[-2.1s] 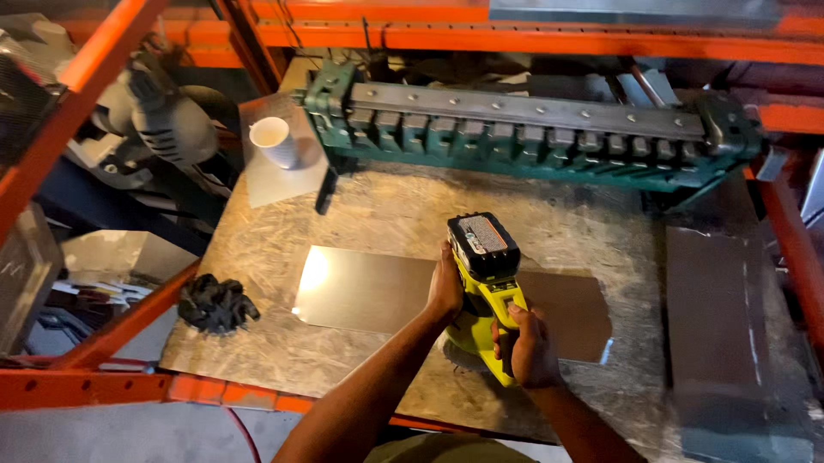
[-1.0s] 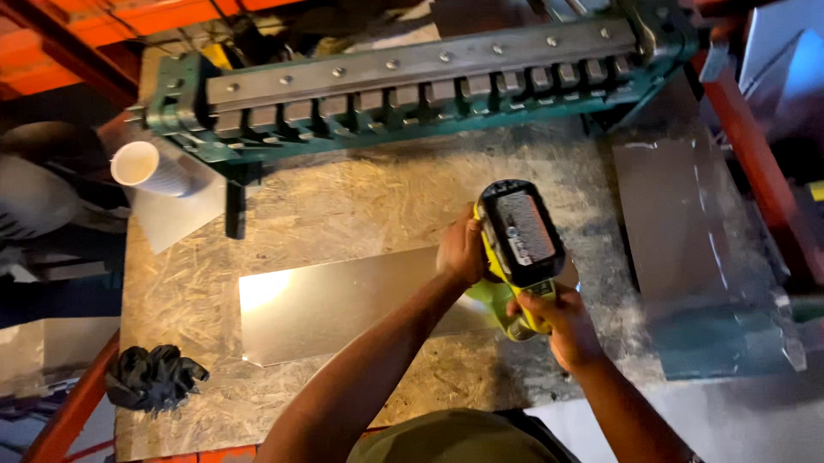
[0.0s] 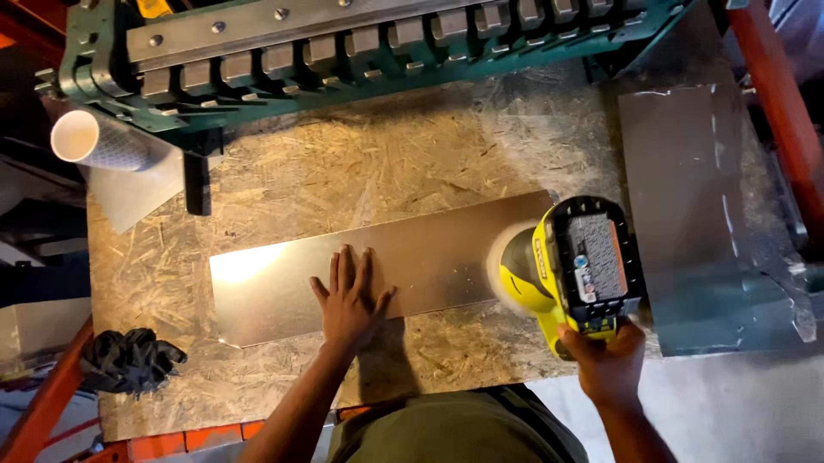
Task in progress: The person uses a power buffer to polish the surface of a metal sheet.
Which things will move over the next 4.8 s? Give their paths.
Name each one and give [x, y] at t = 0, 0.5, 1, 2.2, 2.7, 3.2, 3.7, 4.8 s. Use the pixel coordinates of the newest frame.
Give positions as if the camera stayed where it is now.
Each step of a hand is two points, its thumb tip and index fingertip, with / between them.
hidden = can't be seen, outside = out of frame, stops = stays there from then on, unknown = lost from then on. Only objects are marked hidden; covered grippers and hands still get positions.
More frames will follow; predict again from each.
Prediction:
yellow-green cordless power buffer: [569, 274] [496, 284] [536, 267] [543, 248] [554, 255] [538, 195] [549, 201] [528, 204]
left hand: [391, 288]/[367, 250] [386, 280]/[336, 235] [385, 283]/[331, 232] [385, 280]/[320, 235] [386, 279]/[321, 233] [383, 284]/[323, 231] [393, 279]/[329, 230] [382, 281]/[320, 229]
right hand: [560, 326]/[571, 320] [491, 347]/[499, 329] [525, 321]/[540, 323] [550, 300]/[564, 302] [552, 303]/[562, 307] [523, 243]/[537, 253] [537, 252]/[549, 260] [510, 252]/[526, 259]

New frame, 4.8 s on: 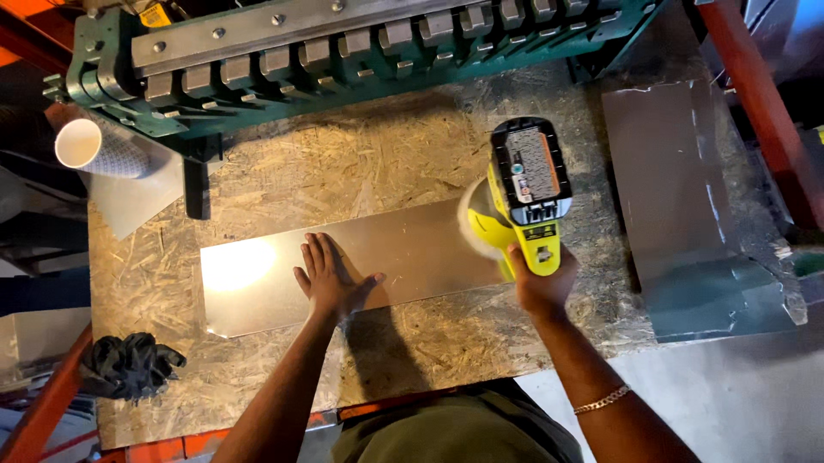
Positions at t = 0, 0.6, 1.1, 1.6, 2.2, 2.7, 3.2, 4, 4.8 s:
yellow-green cordless power buffer: [523, 199] [529, 253] [507, 214] [535, 245] [501, 209] [540, 232] [516, 241] [533, 235] [511, 195]
right hand: [507, 247]/[523, 253] [522, 303]/[529, 307] [500, 262]/[515, 266] [528, 298]/[543, 302] [493, 261]/[508, 264] [526, 283]/[543, 286] [510, 288]/[523, 292] [531, 286]/[546, 294] [505, 238]/[521, 244]

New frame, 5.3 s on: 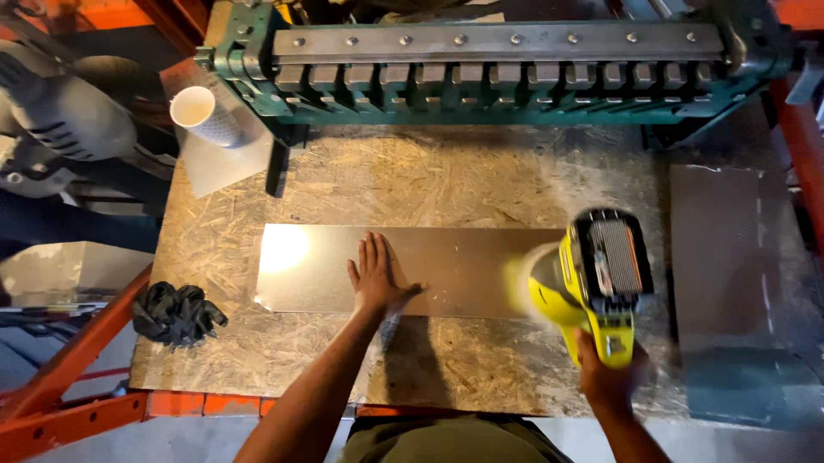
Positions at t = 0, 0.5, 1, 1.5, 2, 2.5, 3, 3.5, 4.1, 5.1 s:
yellow-green cordless power buffer: [594, 283] [569, 263] [589, 246] [580, 302] [571, 237] [603, 282] [544, 262] [591, 247] [534, 269] [549, 241]
right hand: [582, 333]/[596, 342] [562, 305]/[571, 317] [572, 291]/[581, 312] [565, 347]/[573, 354] [556, 279]/[566, 284] [576, 333]/[584, 348] [528, 305]/[543, 314] [568, 292]/[584, 301] [520, 315]/[534, 318] [532, 281]/[549, 289]

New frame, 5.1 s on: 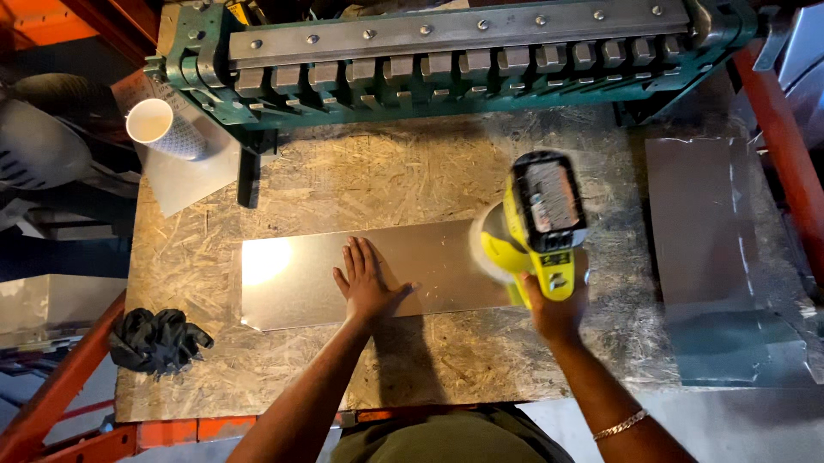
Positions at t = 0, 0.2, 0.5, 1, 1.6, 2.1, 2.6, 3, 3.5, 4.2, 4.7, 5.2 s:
yellow-green cordless power buffer: [534, 226] [509, 241] [514, 248] [573, 248] [509, 248] [534, 268] [553, 231] [501, 235] [543, 284] [535, 228] [452, 242] [460, 268]
right hand: [520, 269]/[538, 275] [501, 291]/[516, 294] [503, 297]/[520, 302] [555, 295]/[562, 304] [503, 296]/[516, 303] [533, 319]/[542, 321] [535, 283]/[545, 293] [491, 285]/[510, 290] [536, 334]/[544, 338] [519, 274]/[529, 284] [450, 283]/[470, 282] [465, 319]/[477, 309]

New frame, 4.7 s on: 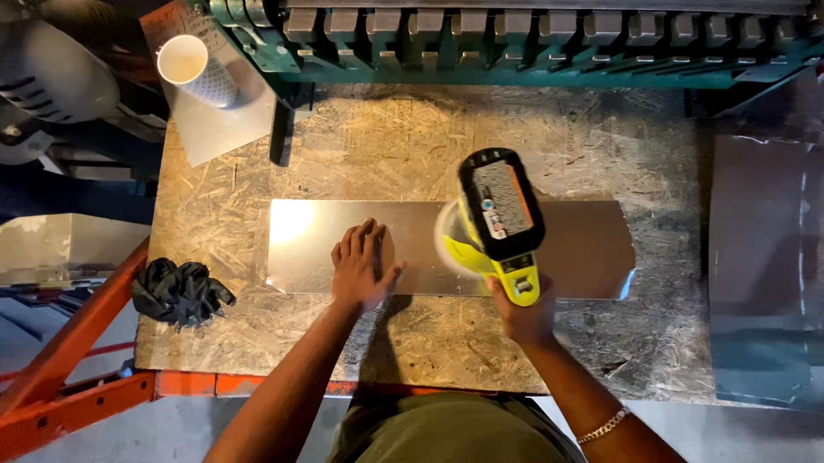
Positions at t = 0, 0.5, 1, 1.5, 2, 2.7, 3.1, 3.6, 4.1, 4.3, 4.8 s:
yellow-green cordless power buffer: [496, 225] [498, 253] [620, 261] [596, 232] [489, 220] [501, 226] [585, 228] [644, 225] [559, 227] [516, 215] [456, 237]
left hand: [405, 266]/[382, 227] [390, 260]/[381, 228] [386, 262]/[380, 229] [387, 263]/[381, 230] [387, 263]/[376, 226] [383, 267]/[367, 220] [382, 266]/[377, 225] stops
right hand: [489, 268]/[509, 270] [497, 307]/[510, 297] [599, 313]/[604, 319] [576, 286]/[587, 293] [482, 267]/[508, 265] [485, 280]/[520, 265] [562, 279]/[587, 277] [613, 270]/[627, 284] [537, 274]/[558, 279] [501, 269]/[519, 268] [452, 283]/[472, 287]

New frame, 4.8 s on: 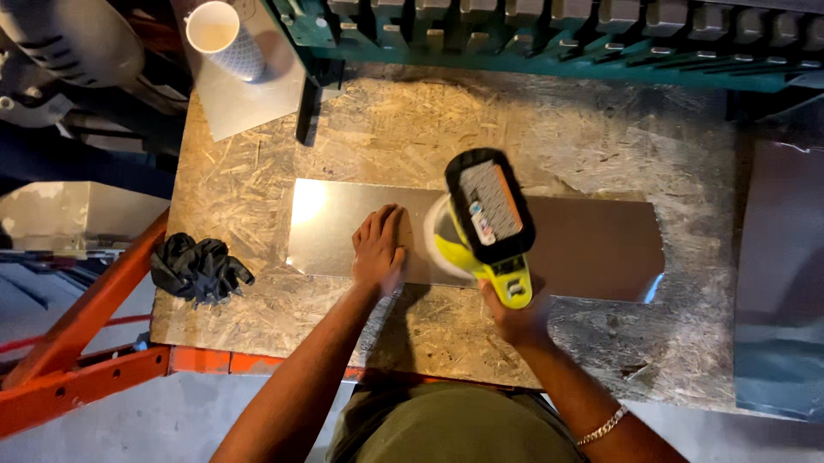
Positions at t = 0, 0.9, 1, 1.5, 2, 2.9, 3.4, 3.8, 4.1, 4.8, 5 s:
yellow-green cordless power buffer: [485, 228] [646, 270] [661, 271] [655, 225] [546, 209] [528, 235] [657, 221] [681, 245] [632, 283] [495, 249] [464, 233]
right hand: [480, 274]/[499, 279] [611, 322]/[622, 330] [626, 325]/[635, 332] [617, 274]/[631, 288] [525, 263]/[546, 261] [515, 290]/[532, 286] [620, 274]/[632, 285] [642, 303]/[654, 313] [607, 335]/[612, 339] [500, 293]/[501, 307] [464, 289]/[478, 292]

